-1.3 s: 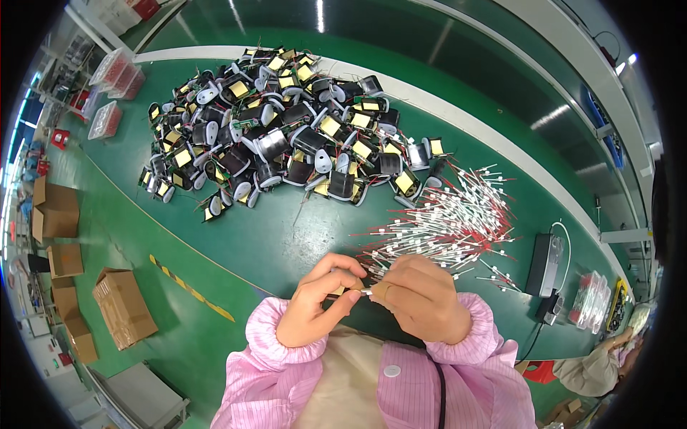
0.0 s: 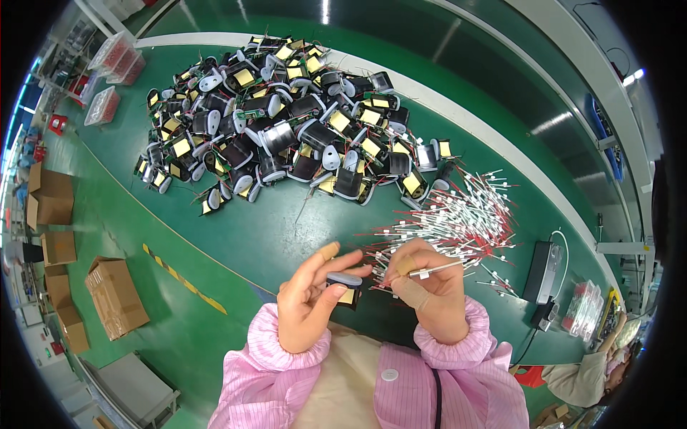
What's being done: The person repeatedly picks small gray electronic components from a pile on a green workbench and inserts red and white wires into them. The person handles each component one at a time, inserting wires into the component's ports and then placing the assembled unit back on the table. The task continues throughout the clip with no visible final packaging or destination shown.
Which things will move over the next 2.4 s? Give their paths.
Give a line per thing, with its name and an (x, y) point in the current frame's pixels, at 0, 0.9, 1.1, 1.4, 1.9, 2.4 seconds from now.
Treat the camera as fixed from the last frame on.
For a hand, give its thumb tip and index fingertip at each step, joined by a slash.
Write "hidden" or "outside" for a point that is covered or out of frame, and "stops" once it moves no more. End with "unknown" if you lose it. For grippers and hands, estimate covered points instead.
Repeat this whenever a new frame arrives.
black electronic component with gray oval cap: (343, 286) (357, 305) stops
red and white wire with connector: (425, 272) (422, 308) (419, 313) (409, 317) (403, 318) (401, 317)
left hand: (342, 284)/(339, 247) (372, 311)/(356, 289) stops
right hand: (391, 282)/(393, 277) (383, 309)/(388, 298) (382, 312)/(384, 301) (379, 308)/(379, 302) stops

